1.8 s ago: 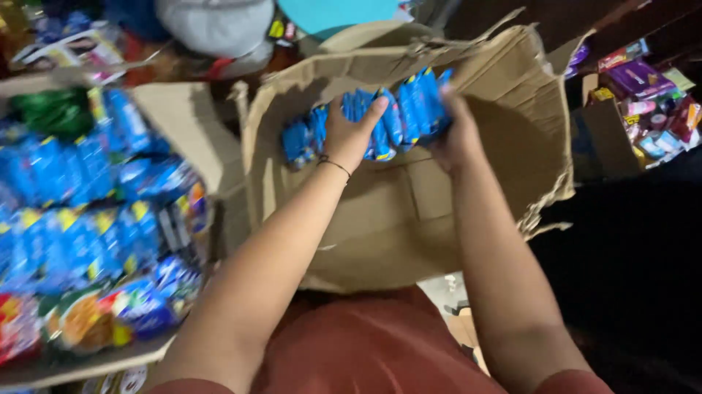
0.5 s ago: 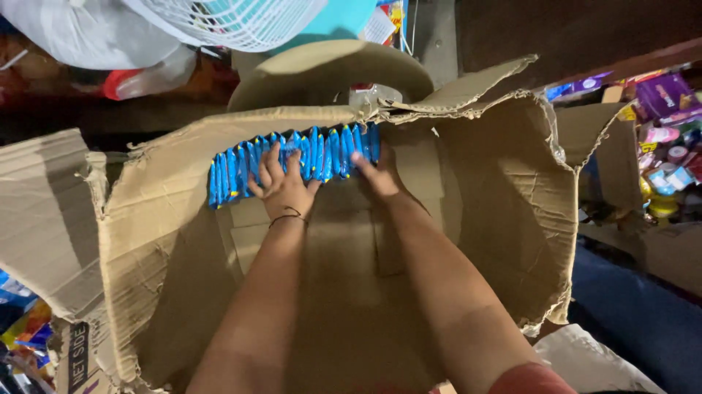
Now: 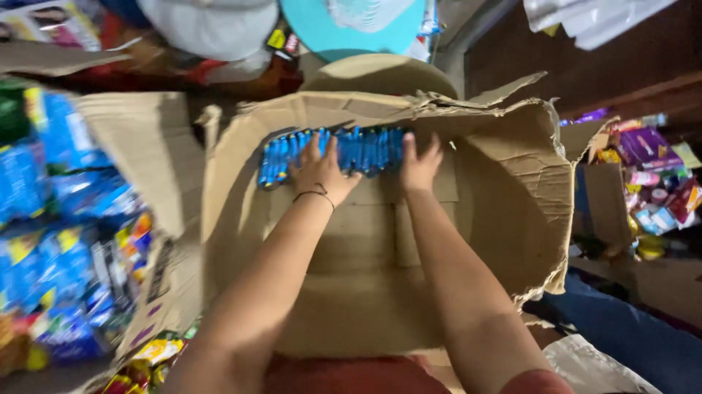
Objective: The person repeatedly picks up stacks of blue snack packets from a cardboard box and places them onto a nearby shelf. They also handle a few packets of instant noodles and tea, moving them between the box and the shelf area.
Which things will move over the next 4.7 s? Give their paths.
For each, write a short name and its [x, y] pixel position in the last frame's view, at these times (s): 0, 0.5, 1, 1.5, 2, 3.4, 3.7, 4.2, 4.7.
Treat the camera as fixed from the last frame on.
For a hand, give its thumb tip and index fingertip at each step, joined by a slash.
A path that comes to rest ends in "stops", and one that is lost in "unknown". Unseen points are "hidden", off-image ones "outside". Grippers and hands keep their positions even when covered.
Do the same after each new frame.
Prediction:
stack of blue packets: [367, 150] [350, 148] stops
bunch of Nestea sachets: [68, 332] [68, 332] [138, 279] [120, 286] [87, 302] [24, 246] [130, 260] [411, 152] [386, 142]
left hand: [356, 178]/[332, 135] [68, 323]/[63, 307] [66, 321]/[56, 308] [51, 357]/[55, 340] [6, 353]/outside [12, 343]/outside outside [411, 184]/[387, 144] [389, 163]/[393, 132]
right hand: [406, 138]/[434, 136] [97, 257]/[93, 250] [88, 315]/[67, 281] [106, 300]/[89, 282] [69, 310]/[61, 303] outside [93, 297]/[101, 217] [428, 165]/[432, 160] [385, 152]/[385, 152]

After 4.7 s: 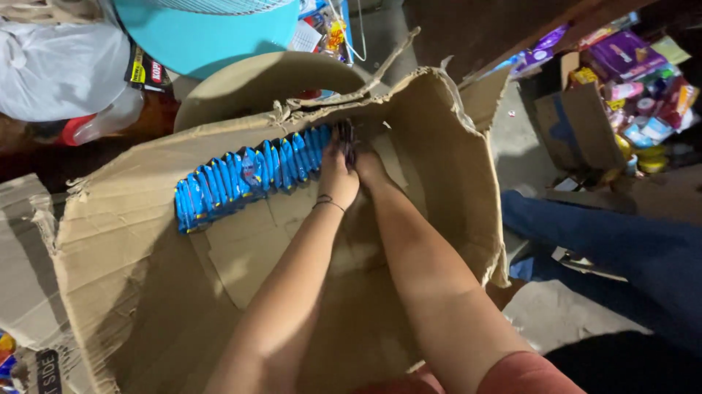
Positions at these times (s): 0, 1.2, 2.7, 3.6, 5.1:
bunch of Nestea sachets: [347, 142] [313, 157] stops
left hand: [347, 165]/[342, 134] [66, 390]/[70, 363] outside outside outside
right hand: [351, 150]/[353, 149] [141, 274]/[165, 265] outside outside outside

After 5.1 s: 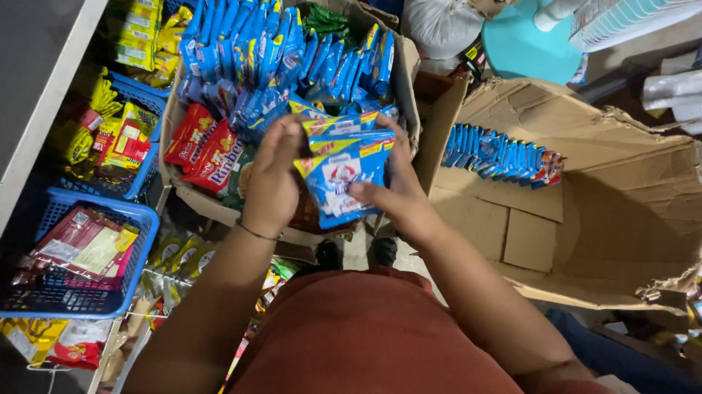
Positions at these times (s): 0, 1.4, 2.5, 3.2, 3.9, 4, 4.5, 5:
stack of blue packets: [340, 170] [344, 170] [395, 146] [393, 170] [491, 199] [469, 207] [400, 202] [400, 176]
left hand: [294, 131]/[308, 121] [307, 156]/[305, 130] [304, 168]/[301, 147] [349, 175]/[338, 131] [478, 201]/[463, 171] [458, 207]/[443, 182] [381, 193]/[369, 174] [399, 192]/[368, 168]
right hand: [358, 186]/[376, 120] [385, 189]/[354, 161] [473, 165]/[430, 143] [435, 193]/[419, 150] [513, 206]/[505, 202] [487, 214]/[479, 211] [432, 200]/[435, 197] [408, 182]/[420, 171]

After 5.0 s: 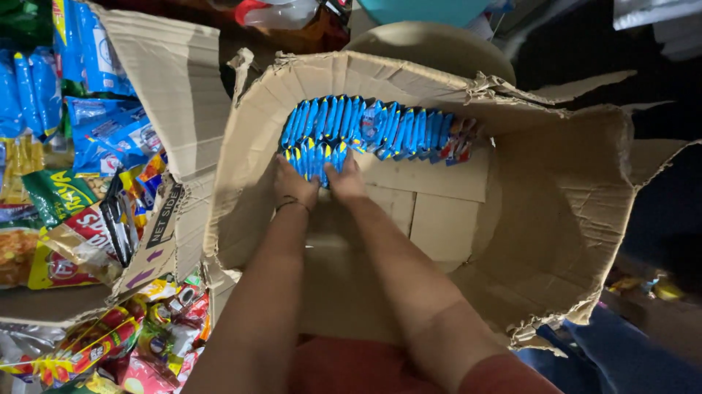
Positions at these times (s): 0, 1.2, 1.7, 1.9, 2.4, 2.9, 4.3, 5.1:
stack of blue packets: [316, 160] [280, 209] stops
stack of blue packets: [27, 90] [8, 106] [13, 109] outside outside outside outside [8, 145]
left hand: [319, 179]/[276, 155] outside outside outside [31, 216]/outside outside outside outside
right hand: [327, 165]/[346, 145] [61, 106]/[63, 80] [64, 111]/[62, 72] outside/[37, 70] outside outside outside [36, 142]/[43, 93]

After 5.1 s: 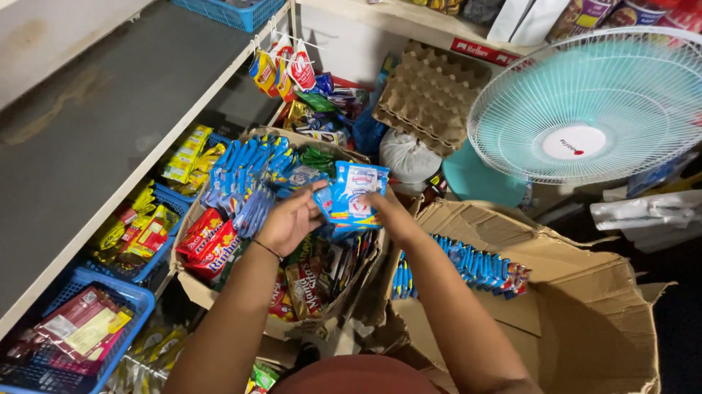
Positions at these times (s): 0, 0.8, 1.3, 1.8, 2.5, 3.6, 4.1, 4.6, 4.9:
stack of blue packets: [353, 197] [373, 166] [374, 197] [472, 255] [430, 279] [449, 268] stops
stack of blue packets: [302, 177] [302, 177] [302, 177] [302, 177] [302, 177] [302, 177] [287, 168] [279, 141] [281, 143]
left hand: [309, 194]/[324, 182] [327, 224]/[327, 216] [312, 166]/[364, 175] [472, 252]/[473, 223] [441, 280]/[426, 252] [443, 239]/[441, 230] [269, 166]/[265, 156] [281, 171]/[272, 144] [281, 151]/[284, 138]
right hand: [362, 198]/[355, 187] [412, 166]/[378, 151] [402, 202]/[383, 196] [494, 270]/[499, 242] [447, 284]/[446, 286] [468, 211]/[474, 205] [298, 171]/[302, 175] [291, 142]/[296, 141] [288, 166]/[306, 159]

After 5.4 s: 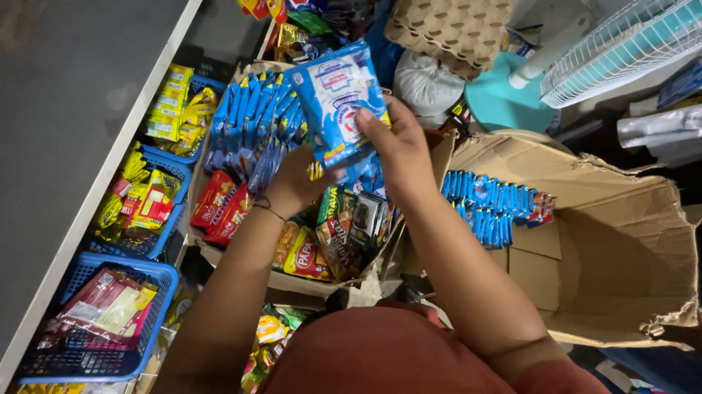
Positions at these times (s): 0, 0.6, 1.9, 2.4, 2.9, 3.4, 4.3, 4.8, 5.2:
stack of blue packets: [340, 107] [366, 128] [581, 226] [563, 207] stops
stack of blue packets: [383, 171] [383, 171] [383, 171] [383, 171] [383, 171] [356, 160] [419, 96] [391, 129] [404, 85]
left hand: [333, 166]/[331, 147] [358, 144]/[338, 115] [530, 251]/[547, 232] [528, 253]/[537, 227] [485, 183]/[486, 173] [352, 167]/[351, 155] [380, 147]/[376, 139] [377, 122]/[380, 110] [347, 139]/[350, 140]
right hand: [364, 115]/[358, 101] [374, 149]/[401, 114] [544, 237]/[567, 235] [553, 245]/[540, 240] [500, 173]/[496, 169] [369, 158]/[366, 154] [427, 79]/[442, 54] [393, 115]/[424, 86] [412, 83]/[415, 67]

